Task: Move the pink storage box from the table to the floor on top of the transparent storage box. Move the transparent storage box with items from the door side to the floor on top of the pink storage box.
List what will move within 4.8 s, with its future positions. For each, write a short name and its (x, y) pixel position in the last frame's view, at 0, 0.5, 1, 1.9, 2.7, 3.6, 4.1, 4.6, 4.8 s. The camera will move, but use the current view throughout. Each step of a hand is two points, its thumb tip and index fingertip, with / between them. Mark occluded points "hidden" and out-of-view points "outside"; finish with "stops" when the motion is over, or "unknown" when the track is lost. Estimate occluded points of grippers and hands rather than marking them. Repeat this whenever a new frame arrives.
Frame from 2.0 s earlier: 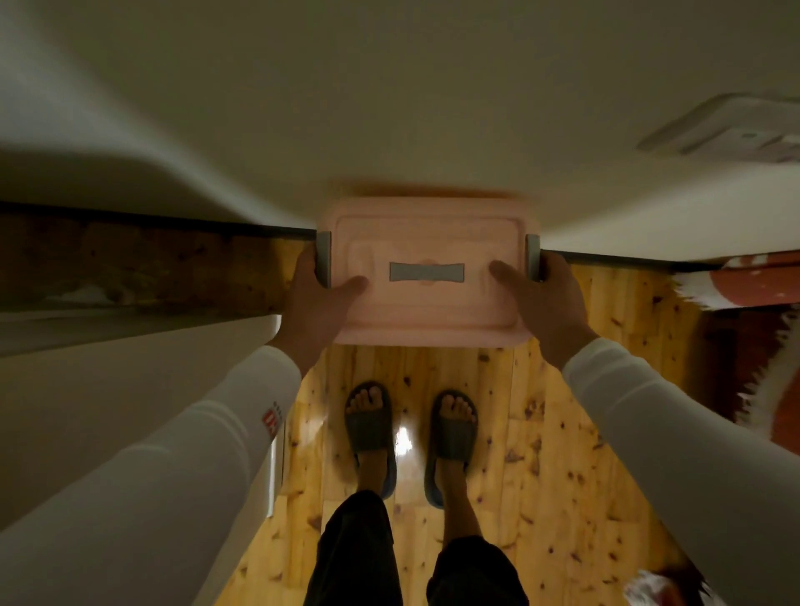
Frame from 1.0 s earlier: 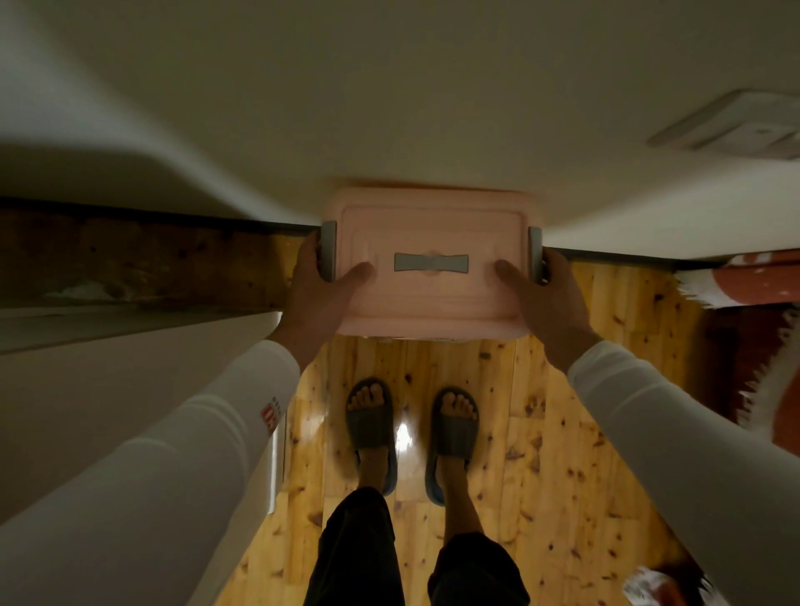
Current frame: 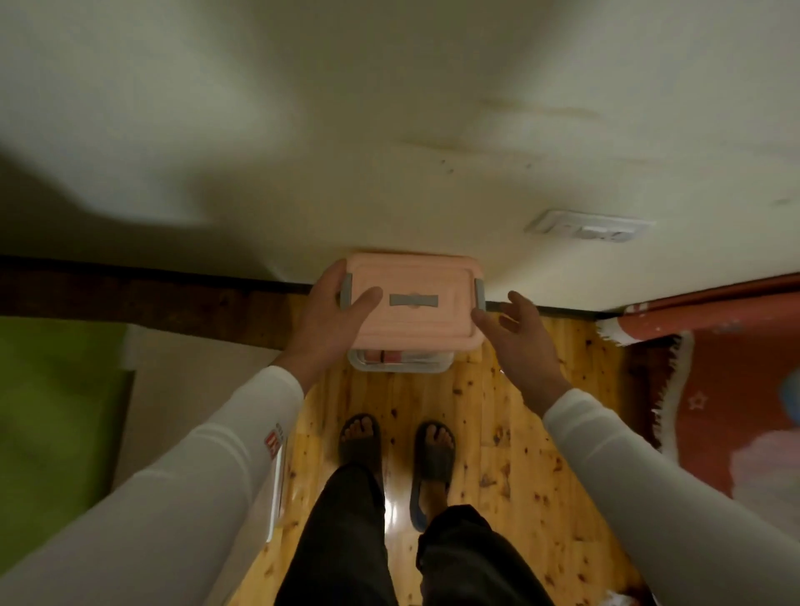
left hand: (377, 285)/(353, 257) (387, 223)/(338, 171) outside unknown
right hand: (477, 306)/(512, 286) (472, 248)/(533, 191) outside unknown

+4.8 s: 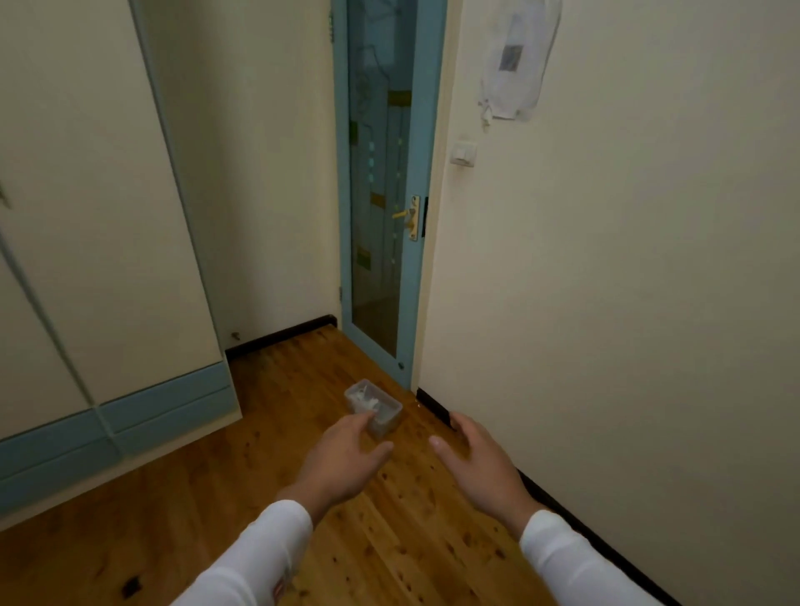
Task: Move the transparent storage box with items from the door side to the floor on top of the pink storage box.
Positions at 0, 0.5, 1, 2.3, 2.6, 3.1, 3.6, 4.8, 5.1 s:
left hand: (391, 437)/(373, 401) (335, 365)/(326, 345) (330, 282)/(323, 272) (369, 266)/(372, 266) (378, 285)/(380, 284) (378, 324)/(379, 325) (366, 362)/(367, 359) (366, 387)/(362, 388) (367, 387)/(362, 389)
right hand: (432, 432)/(447, 403) (369, 358)/(388, 344) (363, 290)/(379, 286) (386, 268)/(402, 274) (401, 287)/(414, 295) (401, 331)/(412, 340) (390, 374)/(400, 384) (389, 403)/(392, 412) (389, 402)/(390, 410)

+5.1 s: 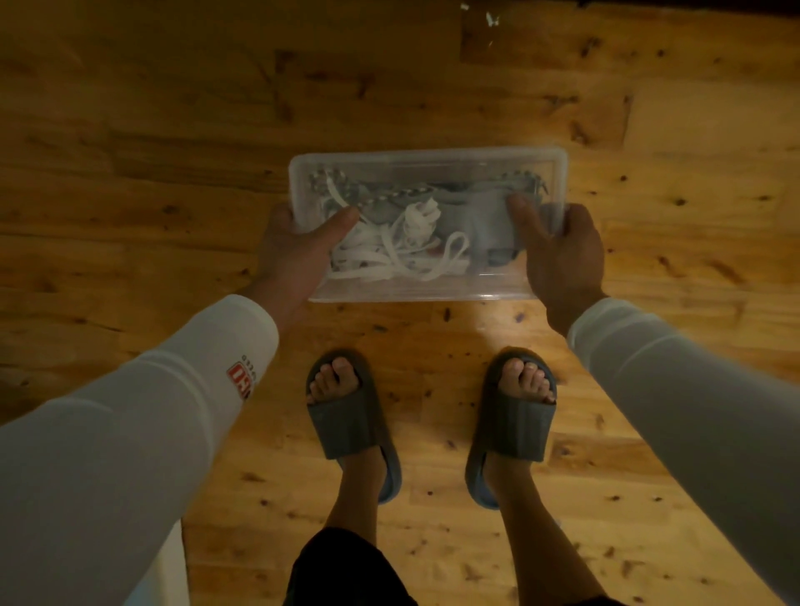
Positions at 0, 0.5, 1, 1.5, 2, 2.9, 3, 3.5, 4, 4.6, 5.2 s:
transparent storage box with white cords and gray items: (428, 225) (487, 204) hidden hidden hidden hidden hidden hidden hidden hidden hidden
left hand: (355, 208)/(322, 203) (351, 155)/(315, 164) unknown
right hand: (516, 195)/(534, 219) (683, 131)/(668, 193) unknown

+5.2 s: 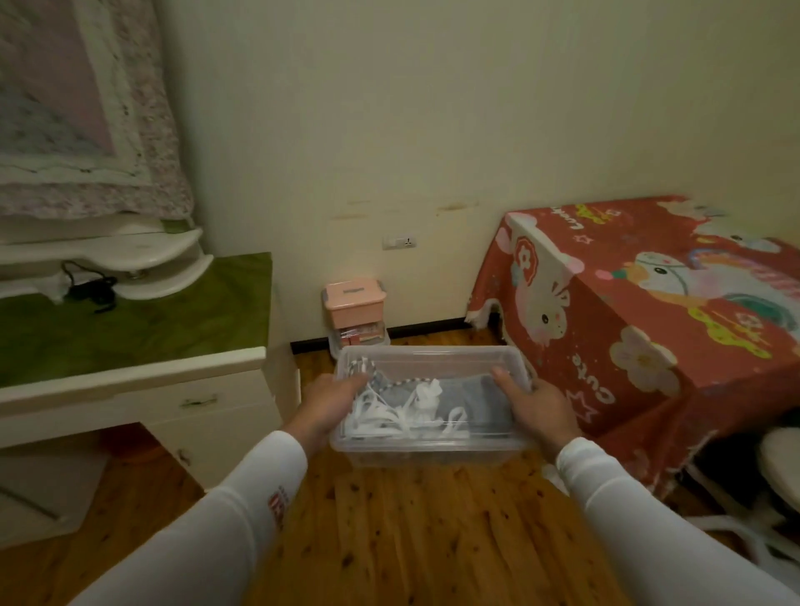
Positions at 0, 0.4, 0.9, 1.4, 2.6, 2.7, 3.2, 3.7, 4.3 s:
transparent storage box with white cords and gray items: (431, 402) (405, 323) (371, 243) (371, 219) (345, 231) (345, 236) (347, 252) (349, 257) (351, 261)
left hand: (366, 371)/(364, 381) (355, 302)/(352, 314) (329, 222)/(321, 239) (338, 206)/(332, 220) (320, 226)/(314, 237) (320, 230)/(312, 243) (323, 247)/(317, 258) (326, 254)/(322, 261) (327, 256)/(322, 263)
right hand: (496, 367)/(504, 391) (452, 289)/(462, 316) (405, 216)/(418, 239) (396, 197)/(407, 216) (365, 212)/(374, 227) (365, 218)/(373, 231) (366, 238)/(373, 246) (369, 246)/(373, 251) (371, 250)/(375, 259)

